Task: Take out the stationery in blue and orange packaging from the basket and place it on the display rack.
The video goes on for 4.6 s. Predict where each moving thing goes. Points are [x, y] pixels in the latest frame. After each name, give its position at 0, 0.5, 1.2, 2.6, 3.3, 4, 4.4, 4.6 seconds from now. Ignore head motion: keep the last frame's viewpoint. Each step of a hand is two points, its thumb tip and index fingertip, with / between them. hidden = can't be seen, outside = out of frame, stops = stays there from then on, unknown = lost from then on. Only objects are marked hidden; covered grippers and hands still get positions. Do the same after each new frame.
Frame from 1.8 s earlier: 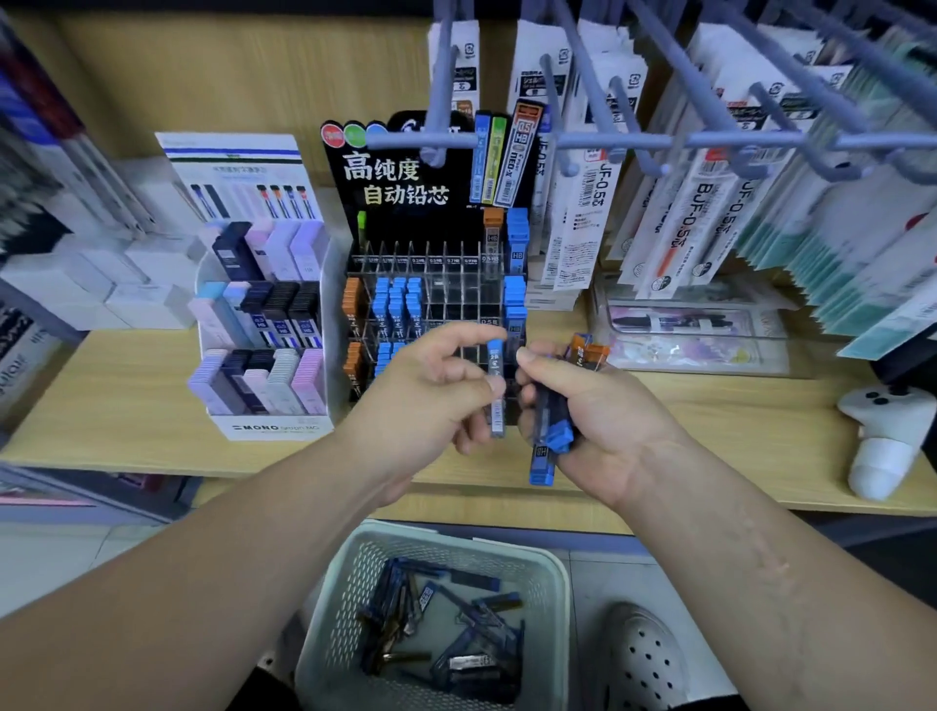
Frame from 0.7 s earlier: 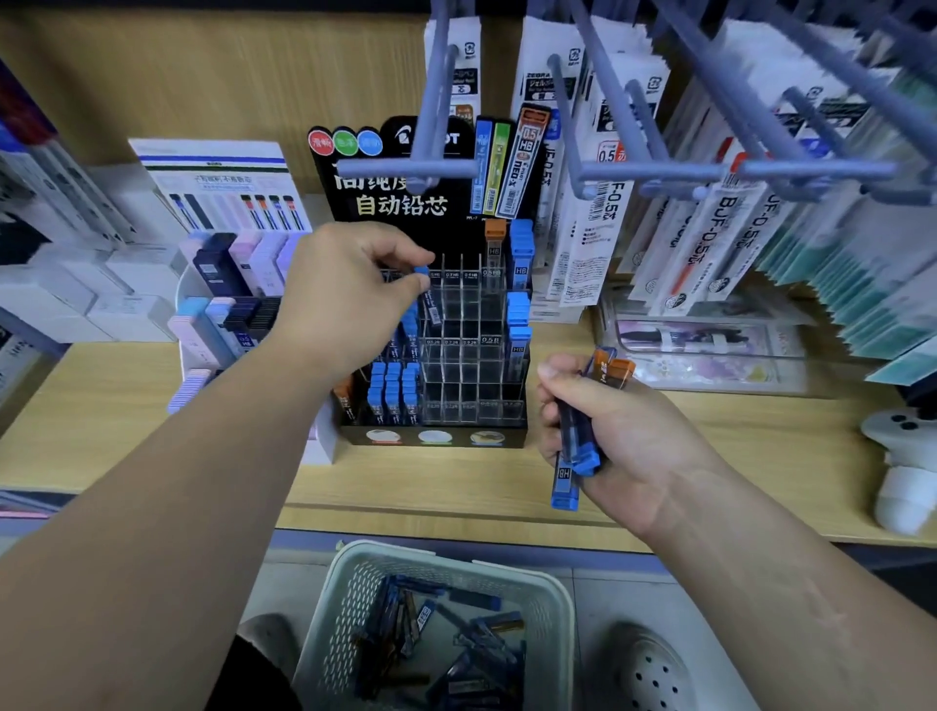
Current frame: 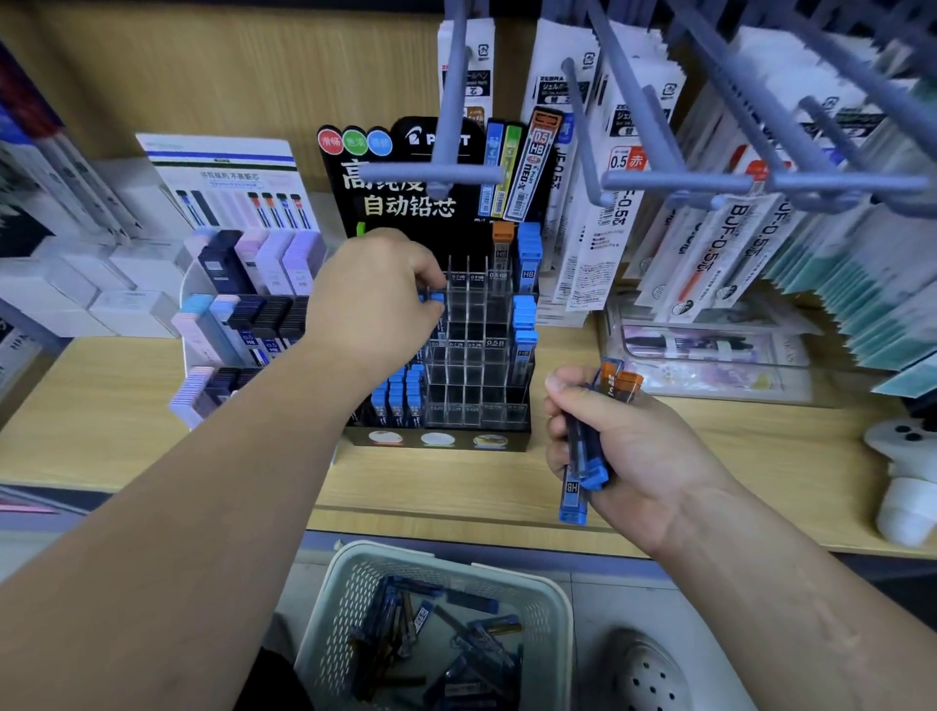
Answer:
bunch of blue and orange lead cases: [589, 437] [595, 431] [570, 422] [571, 430] [586, 431] [573, 415] [569, 419] [566, 434]
blue-capped lead case: [436, 312] [448, 339] [448, 339] hidden hidden hidden hidden hidden
blue-capped lead case: hidden hidden [514, 381] [436, 308] stops
blue-capped lead case: hidden hidden hidden hidden hidden [570, 420] [556, 417] [539, 388]
left hand: [436, 295]/[442, 284] [570, 398]/[540, 416] [484, 409]/[499, 421] [432, 285]/[438, 282] [431, 284]/[434, 286] [477, 306]/[459, 308] [552, 450]/[550, 421] [522, 386]/[529, 376]
right hand: [536, 387]/[549, 377] [553, 365]/[563, 367] [519, 362]/[532, 361] [511, 391]/[518, 380] [529, 389]/[536, 380] [549, 339]/[541, 360] [552, 346]/[540, 376] [549, 353]/[531, 379]

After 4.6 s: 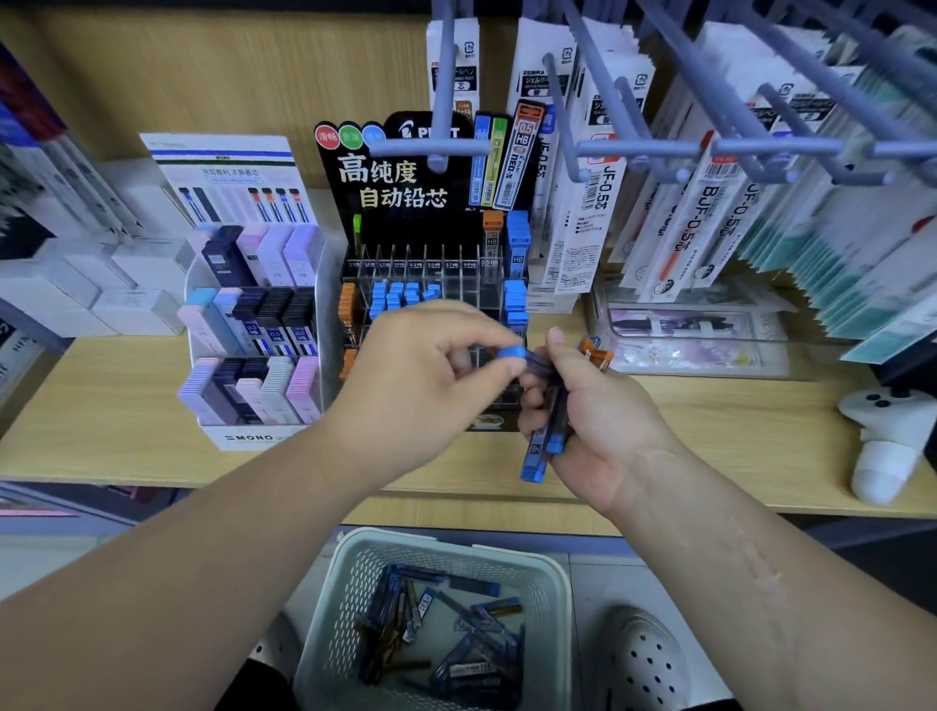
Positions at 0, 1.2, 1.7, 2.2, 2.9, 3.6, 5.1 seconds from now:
bunch of blue and orange lead cases: [558, 408] [624, 419] [618, 412] [608, 381] [598, 411] [627, 404] [553, 386]
blue-capped lead case: hidden [611, 450] [599, 438] [584, 389] [499, 349] [514, 363] hidden
blue-capped lead case: hidden hidden hidden [598, 397] [584, 433] [609, 432] [521, 385]
left hand: [515, 359]/[521, 351] [513, 343]/[504, 342] [518, 360]/[494, 352] [568, 440]/[565, 426] [474, 320]/[480, 316] [505, 346]/[506, 341] [512, 395]/[514, 369]
right hand: [540, 332]/[524, 357] [605, 342]/[588, 367] [603, 332]/[597, 359] [603, 306]/[587, 328] [568, 355]/[566, 368] [600, 346]/[592, 366] [511, 355]/[508, 348]

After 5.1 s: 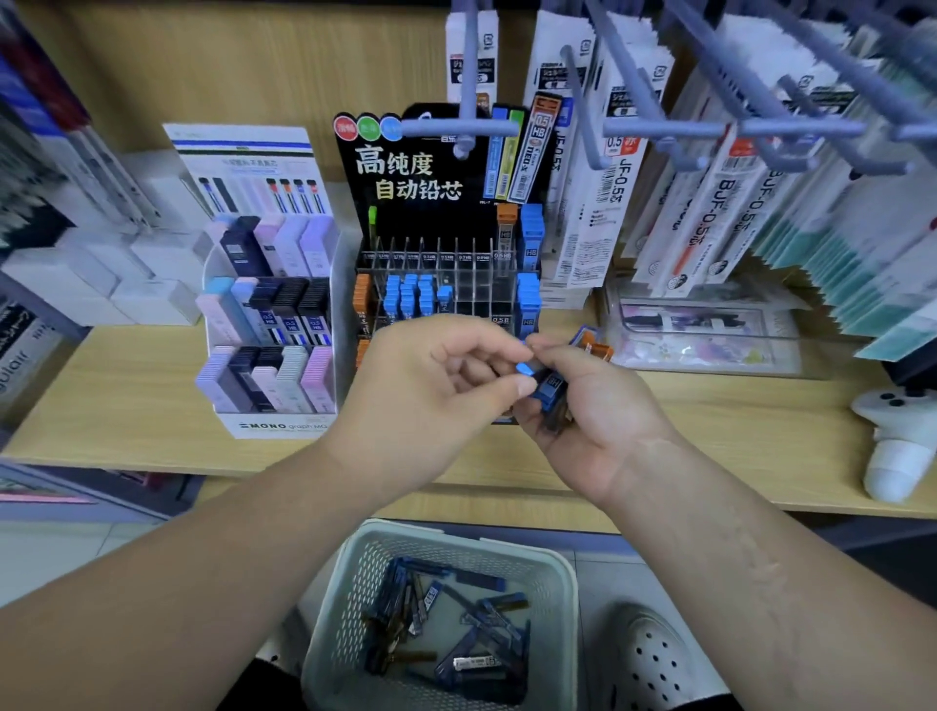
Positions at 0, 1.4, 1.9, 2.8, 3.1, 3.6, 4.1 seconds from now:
bunch of blue and orange lead cases: [565, 378] [585, 368] [537, 396] [584, 365] [619, 362] [674, 362] hidden
blue-capped lead case: [534, 375] [445, 291] hidden hidden hidden hidden hidden
blue-capped lead case: [561, 372] [577, 360] [518, 389] [501, 391] [495, 397] [529, 362] [526, 370]
orange-capped lead case: hidden hidden hidden [562, 356] [596, 357] [652, 356] hidden
orange-capped lead case: hidden hidden hidden [596, 360] [629, 361] [686, 363] hidden
left hand: [526, 384]/[528, 359] [450, 286]/[442, 289] [518, 328]/[525, 334] [521, 368]/[549, 346] [513, 369]/[517, 358] [529, 341]/[532, 331] [519, 367]/[520, 360]
right hand: [524, 347]/[521, 340] [537, 339]/[528, 338] [483, 403]/[458, 387] [522, 366]/[526, 372] [561, 363]/[546, 371] [613, 357]/[599, 364] [629, 327]/[591, 367]

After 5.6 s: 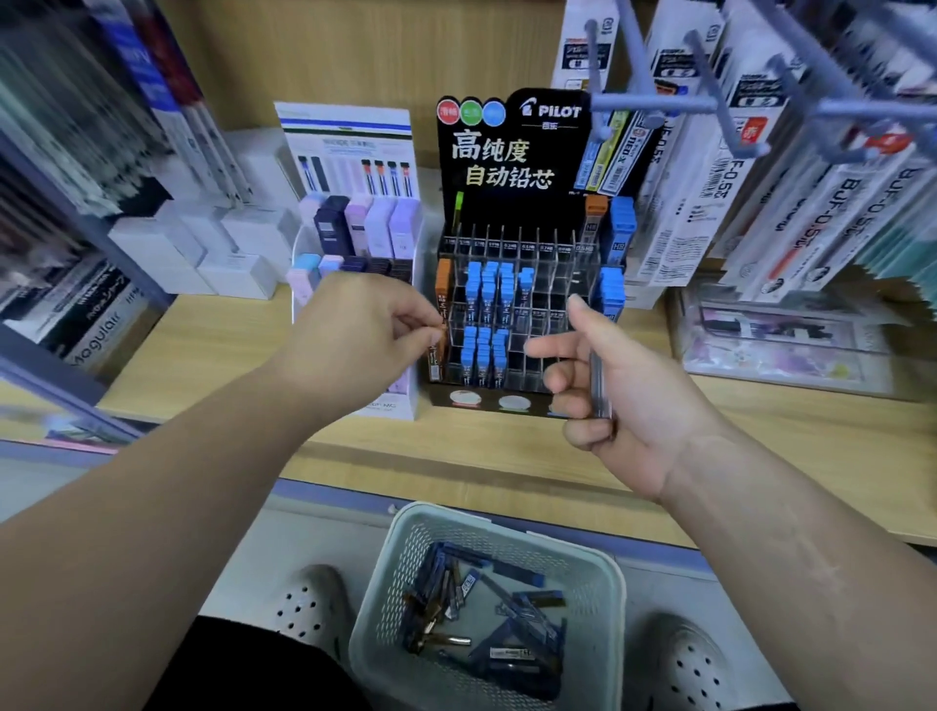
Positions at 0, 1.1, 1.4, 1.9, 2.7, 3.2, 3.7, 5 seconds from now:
orange-capped lead case: [599, 381] [581, 361] [596, 323] [547, 311] [619, 221] [589, 240] [582, 229] hidden
pale green plastic basket: [490, 619] [490, 619] [490, 619] [490, 619] [490, 619] [490, 619] [490, 619] [480, 598]
left hand: [434, 330]/[444, 328] [436, 358]/[439, 362] [464, 336]/[455, 326] [542, 315]/[553, 303] [488, 316]/[468, 251] [465, 300]/[463, 239] [451, 276]/[451, 228] [369, 563]/[376, 558]
right hand: [567, 301]/[526, 350] [580, 298]/[539, 319] [587, 263]/[564, 265] [581, 263]/[578, 279] [648, 193]/[650, 174] [596, 209]/[592, 199] [588, 213]/[588, 213] [491, 637]/[526, 584]

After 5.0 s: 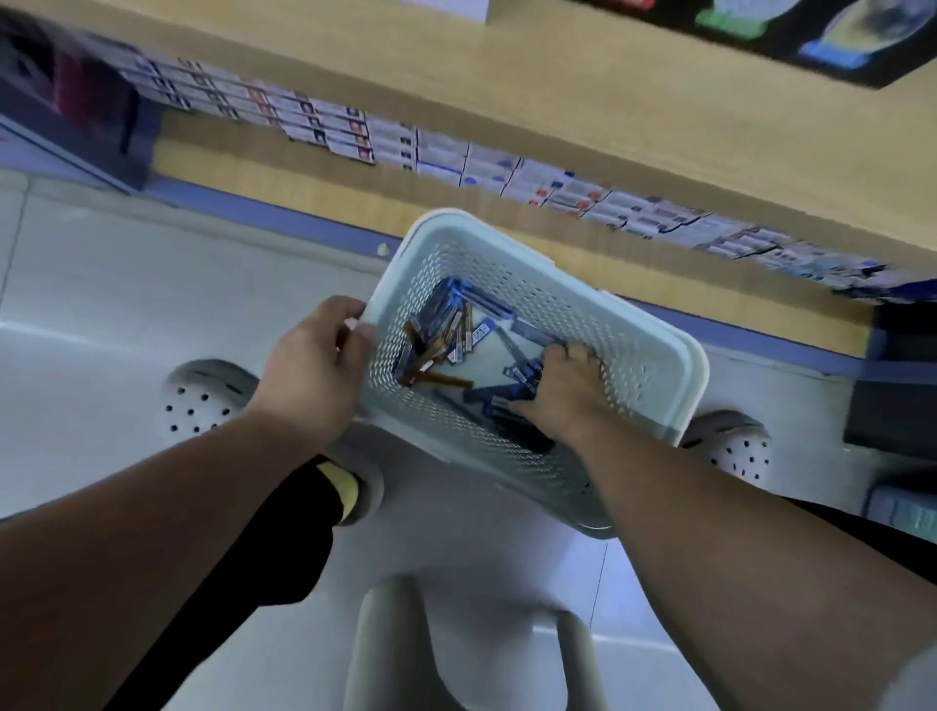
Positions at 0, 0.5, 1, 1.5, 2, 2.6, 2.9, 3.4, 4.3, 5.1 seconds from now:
handful of blue, orange and clear lead cases: [509, 406] [500, 412] [496, 417] [489, 421] [479, 428] [478, 428] [481, 431] [484, 428] [488, 433] [480, 362]
right hand: [506, 403]/[548, 353] [492, 443]/[525, 380] [487, 445]/[517, 394] [487, 447]/[505, 425] [483, 439]/[492, 441] [468, 442]/[481, 442] [470, 447]/[489, 451] [468, 453]/[482, 450] [480, 466]/[476, 452] [462, 367]/[461, 346]

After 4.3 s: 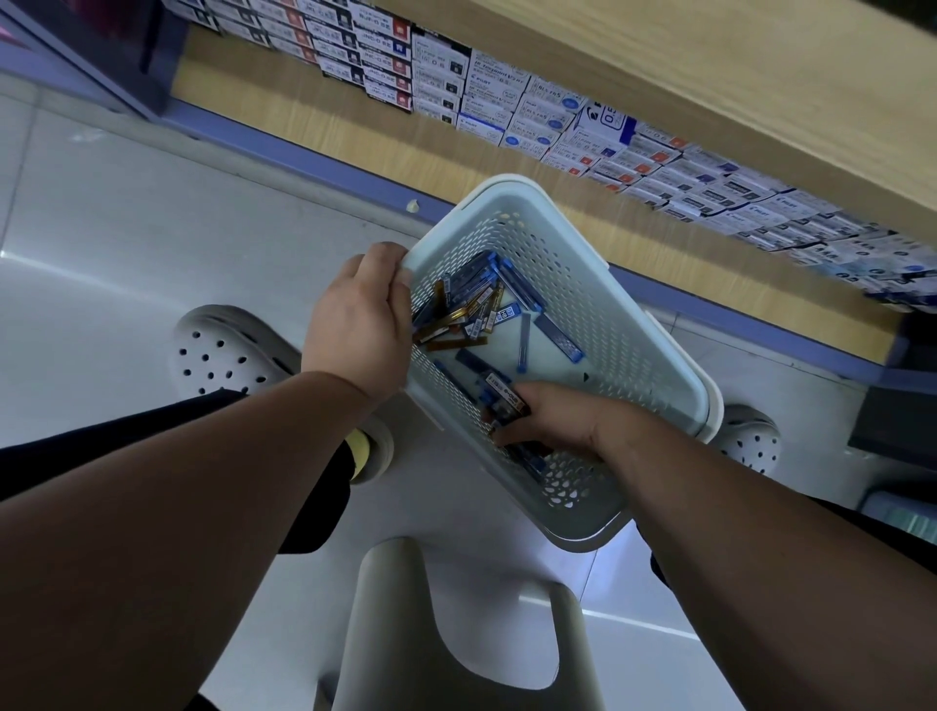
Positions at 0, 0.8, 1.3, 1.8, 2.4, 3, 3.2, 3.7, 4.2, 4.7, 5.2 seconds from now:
pale green plastic basket: [546, 361] [552, 358] [559, 349] [562, 347] [563, 347] [563, 347] [562, 347] [550, 360] stops
handful of blue, orange and clear lead cases: [505, 406] [502, 333] [504, 324] [484, 304] [470, 301] [466, 299] [473, 305] [512, 342] outside outside outside
left hand: [400, 267]/[401, 257] [393, 276]/[397, 269] [395, 282]/[397, 275] [397, 284]/[399, 274] [398, 283]/[398, 271] [398, 283]/[400, 270] [399, 283]/[401, 273] [402, 263]/[380, 249] [770, 353]/[767, 413] outside outside
right hand: [494, 438]/[491, 423] [483, 337]/[485, 316] [475, 312]/[495, 322] [445, 273]/[473, 301] [424, 286]/[439, 290] [427, 288]/[434, 291] [434, 294]/[445, 296] [473, 334]/[488, 337] [889, 224]/[933, 292] unknown

